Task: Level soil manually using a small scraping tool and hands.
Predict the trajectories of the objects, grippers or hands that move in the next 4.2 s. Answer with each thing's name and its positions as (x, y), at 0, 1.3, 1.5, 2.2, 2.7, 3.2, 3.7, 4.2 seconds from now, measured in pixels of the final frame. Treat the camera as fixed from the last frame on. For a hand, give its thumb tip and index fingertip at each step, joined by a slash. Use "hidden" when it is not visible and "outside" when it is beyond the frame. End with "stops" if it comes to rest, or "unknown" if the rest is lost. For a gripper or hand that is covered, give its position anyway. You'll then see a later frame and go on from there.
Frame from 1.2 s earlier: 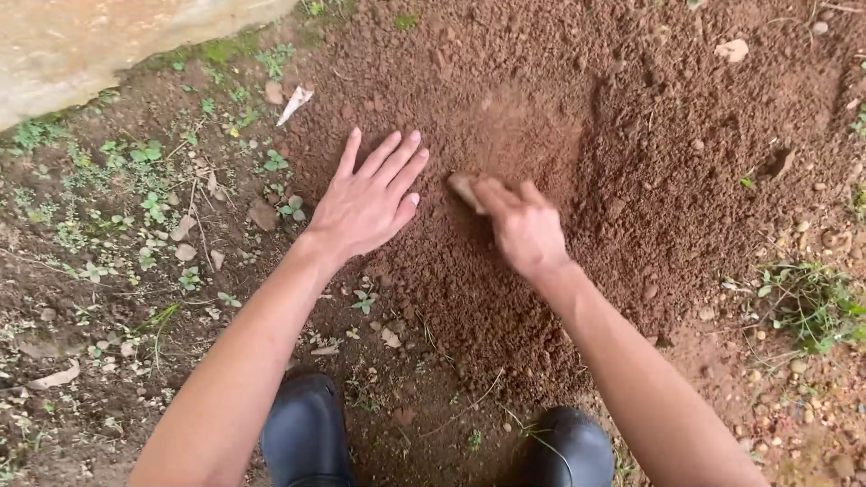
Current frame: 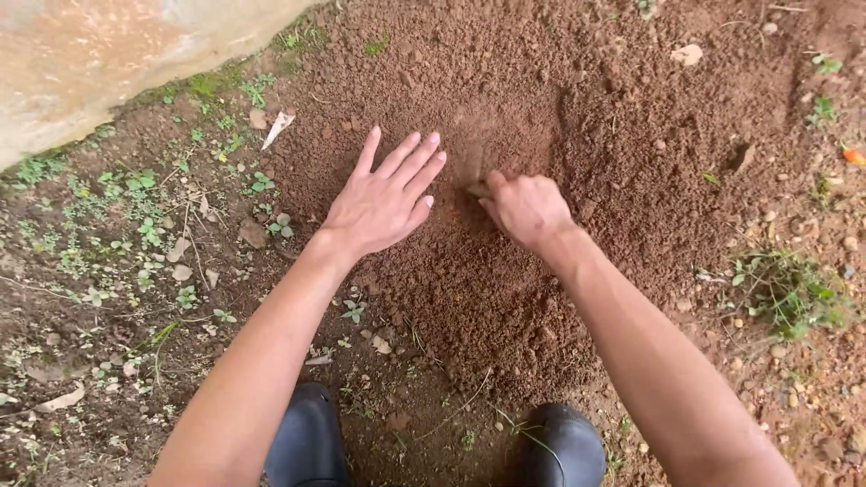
flat brown stone scraper: (480, 191) (542, 149) (505, 173) (441, 252) (675, 269) (711, 287) (742, 268) (742, 268)
left hand: (429, 197)/(441, 155) (418, 216)/(432, 172) (412, 220)/(426, 177) (419, 214)/(436, 172) (531, 251)/(548, 199) (697, 264)/(734, 208) (774, 197)/(803, 150) (741, 187)/(778, 140)
right hand: (493, 198)/(502, 192) (548, 163)/(550, 162) (517, 178)/(508, 155) (457, 265)/(459, 264) (674, 280)/(688, 269) (702, 276)/(694, 284) (833, 183)/(832, 157) (821, 188)/(832, 180)

